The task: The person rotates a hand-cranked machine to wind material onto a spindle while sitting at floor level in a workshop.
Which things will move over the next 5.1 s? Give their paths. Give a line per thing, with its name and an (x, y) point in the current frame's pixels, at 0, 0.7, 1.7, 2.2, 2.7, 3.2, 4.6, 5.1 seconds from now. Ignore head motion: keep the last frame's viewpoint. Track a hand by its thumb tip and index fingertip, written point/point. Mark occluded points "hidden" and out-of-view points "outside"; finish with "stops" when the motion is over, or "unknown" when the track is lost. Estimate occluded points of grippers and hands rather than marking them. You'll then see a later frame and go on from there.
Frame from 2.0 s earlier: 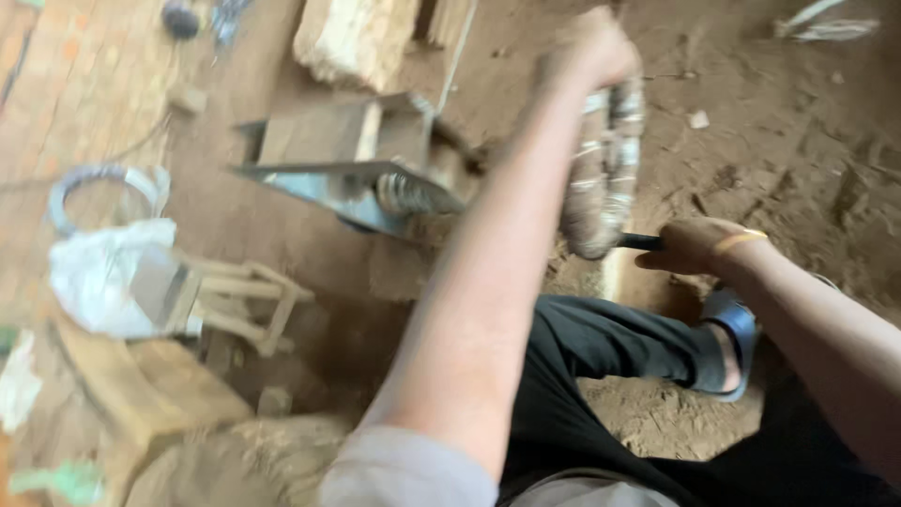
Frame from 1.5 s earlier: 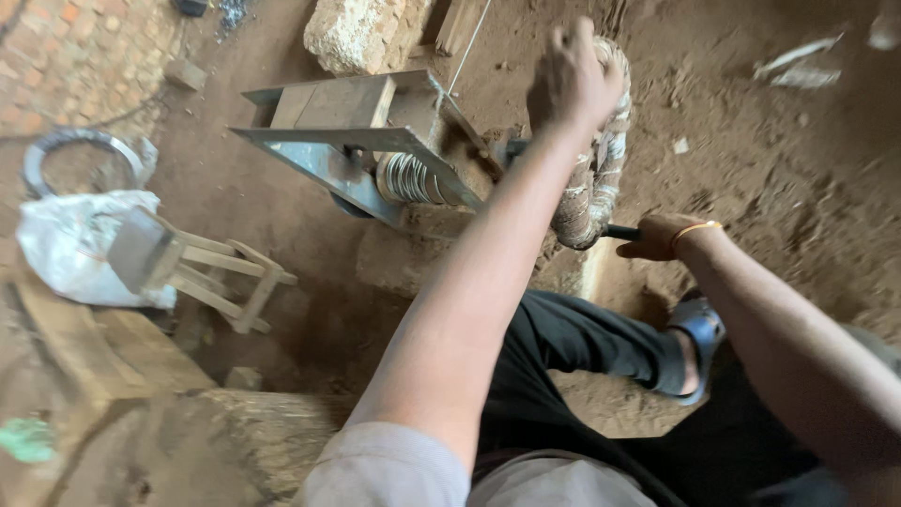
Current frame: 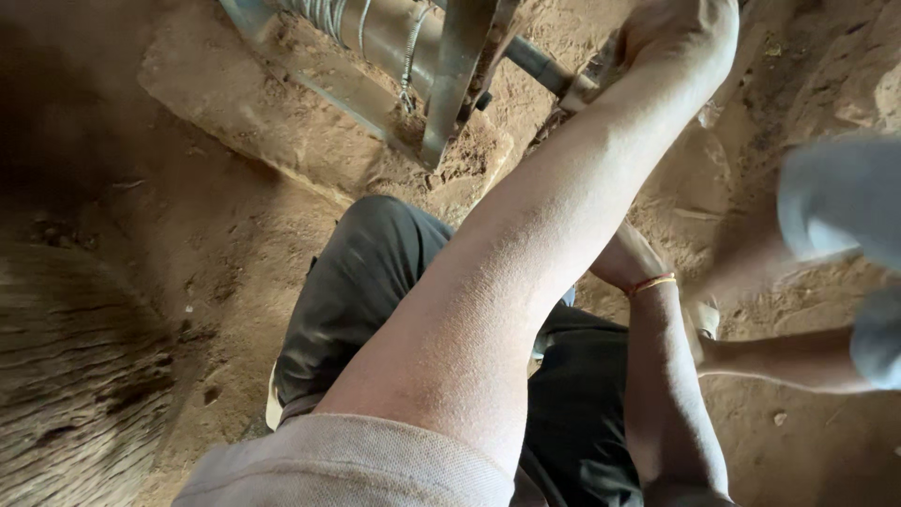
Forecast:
cloth-wrapped winch crank wheel with handle: (612, 92) (621, 110) (623, 119) (611, 117) (603, 118) (598, 120) (603, 123) (617, 113)
left hand: (682, 56)/(668, 33) (700, 47)/(673, 29) (724, 43)/(688, 29) (542, 139)/(542, 120) (529, 153)/(549, 184) (543, 147)/(557, 163) (575, 195)/(563, 197) (586, 184)/(569, 189)
right hand: (570, 236)/(575, 210) (590, 164)/(645, 103) (587, 125)/(697, 72) (602, 109)/(699, 74) (616, 86)/(681, 62) (637, 47)/(660, 63) (682, 12)/(679, 56) (639, 140)/(681, 159)

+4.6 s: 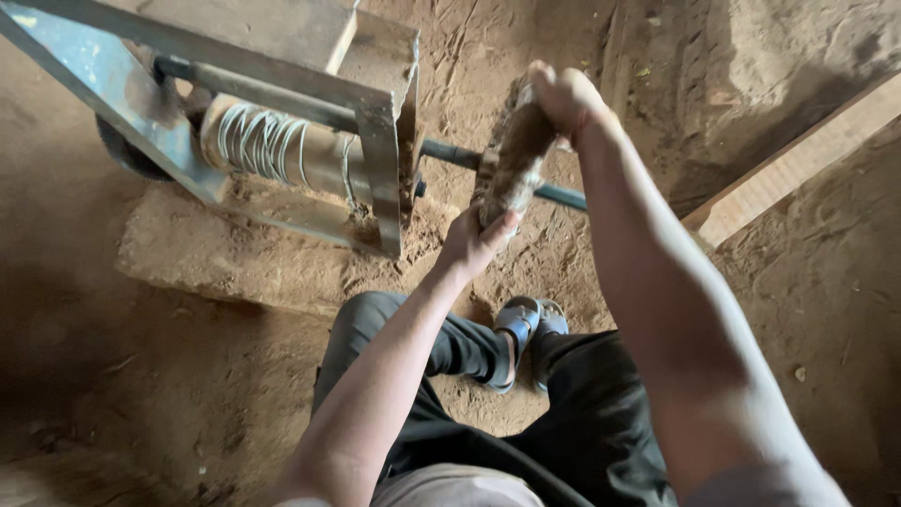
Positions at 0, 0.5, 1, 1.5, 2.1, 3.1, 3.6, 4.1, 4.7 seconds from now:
left hand: (513, 220)/(506, 225) (518, 208)/(509, 217) (525, 172)/(518, 195) (493, 241)/(488, 196) (499, 232)/(491, 225) (502, 239)/(498, 224) (510, 252)/(492, 221) (515, 240)/(492, 219) (507, 246)/(491, 220)
right hand: (538, 64)/(551, 92) (543, 162)/(582, 166) (549, 129)/(586, 142) (551, 112)/(587, 133) (555, 100)/(590, 123) (559, 79)/(590, 101) (561, 71)/(590, 93) (558, 70)/(585, 94) (554, 69)/(581, 97)

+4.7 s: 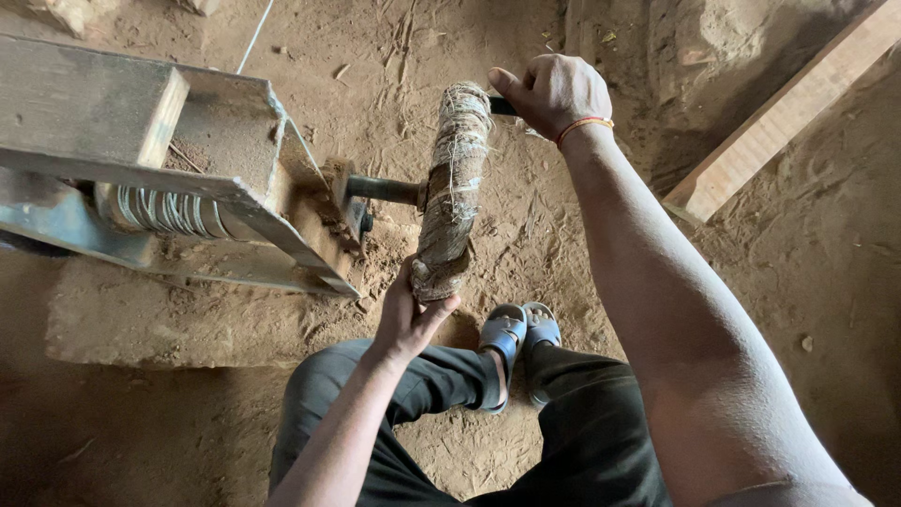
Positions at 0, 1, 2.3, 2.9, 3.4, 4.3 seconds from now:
left hand: (455, 300)/(443, 260) (467, 253)/(447, 238) (487, 206)/(424, 135) (488, 168)/(425, 110) (487, 143)/(429, 103) (490, 117)/(455, 108)
right hand: (492, 78)/(531, 101) (485, 85)/(523, 116) (486, 133)/(511, 135) (484, 149)/(500, 147) (481, 168)/(499, 163) (478, 197)/(494, 193)

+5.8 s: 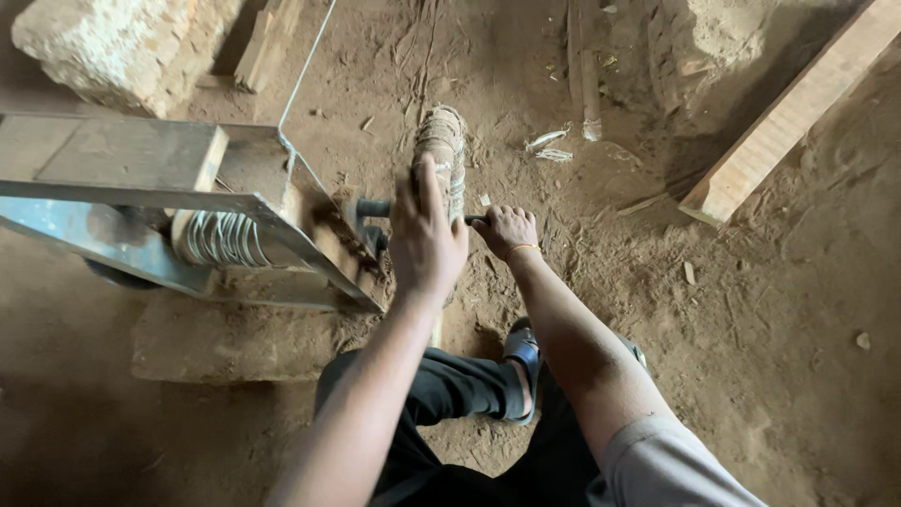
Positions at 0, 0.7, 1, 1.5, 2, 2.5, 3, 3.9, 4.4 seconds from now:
cloth-wrapped winch crank wheel with handle: (442, 197) (440, 211) (441, 212) (442, 212) (441, 216) (442, 212) (446, 209) (450, 206) (436, 207)
left hand: (454, 213)/(420, 155) (435, 201)/(414, 130) (435, 192)/(413, 123) (439, 165)/(407, 121) (444, 173)/(423, 130) (443, 152)/(436, 143) (452, 152)/(443, 148) (451, 140)/(435, 116) (442, 218)/(403, 160)
right hand: (474, 224)/(489, 218) (470, 247)/(486, 244) (469, 254)/(486, 250) (469, 263)/(486, 257) (468, 278)/(485, 270) (467, 283)/(486, 278) (471, 294)/(492, 288) (472, 313)/(495, 307) (473, 306)/(494, 300)

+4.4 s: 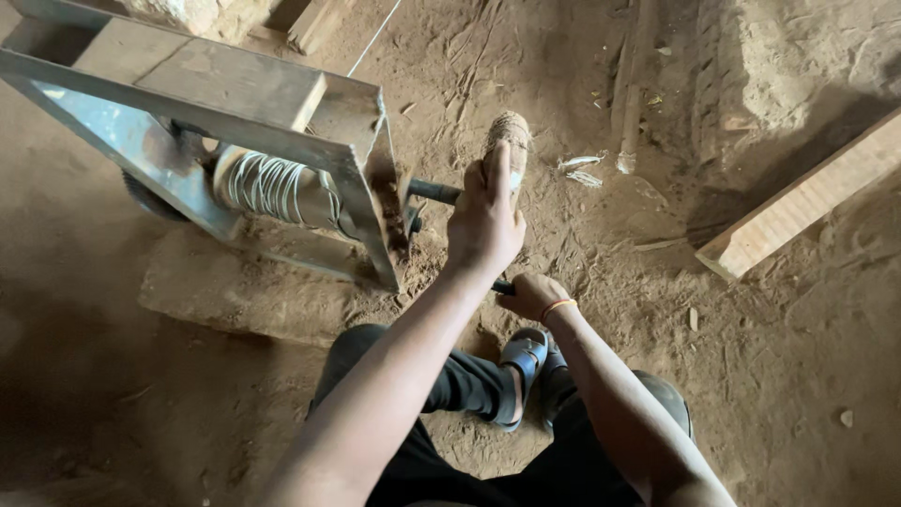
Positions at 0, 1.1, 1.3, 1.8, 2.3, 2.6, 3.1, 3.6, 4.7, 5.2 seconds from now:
left hand: (512, 207)/(497, 143) (521, 162)/(509, 117) (520, 154)/(507, 115) (515, 141)/(508, 106) (523, 139)/(518, 132) (523, 137)/(517, 133) (524, 133)/(514, 144) (525, 134)/(519, 140) (456, 247)/(458, 244) (449, 247)/(464, 246)
right hand: (499, 302)/(519, 300) (505, 307)/(528, 307) (506, 306)/(527, 303) (509, 296)/(522, 296) (517, 289)/(522, 280) (510, 276)/(526, 236) (463, 220)/(527, 156) (464, 214)/(529, 146) (474, 189)/(526, 121) (474, 188)/(519, 119)

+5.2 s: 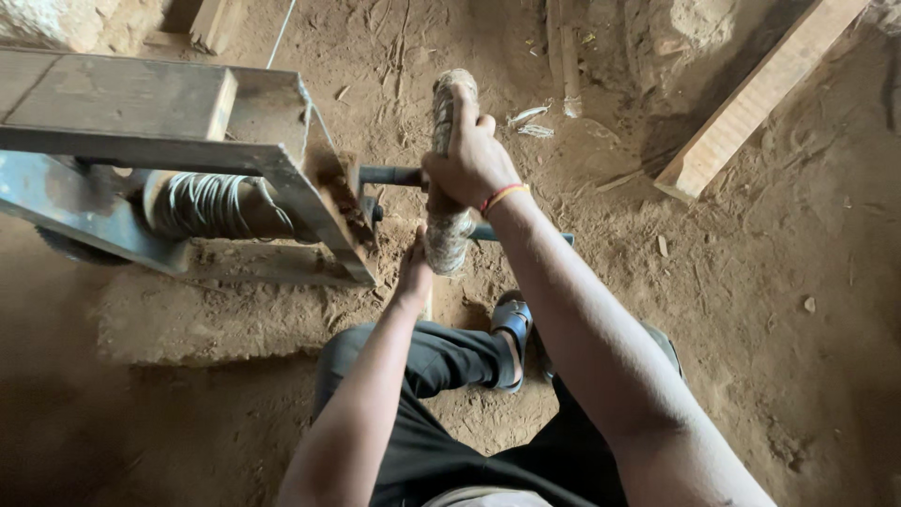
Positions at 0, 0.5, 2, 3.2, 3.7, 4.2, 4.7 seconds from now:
left hand: (419, 230)/(433, 226) (410, 221)/(439, 228) (434, 242)/(444, 216) (433, 257)/(440, 214) (436, 232)/(452, 222) (434, 221)/(455, 225) (452, 261)/(438, 232)
right hand: (434, 162)/(468, 79) (433, 123)/(463, 66) (437, 99)/(455, 98) (488, 145)/(519, 137) (496, 110)/(526, 113) (495, 88)/(524, 99) (495, 77)/(525, 92)

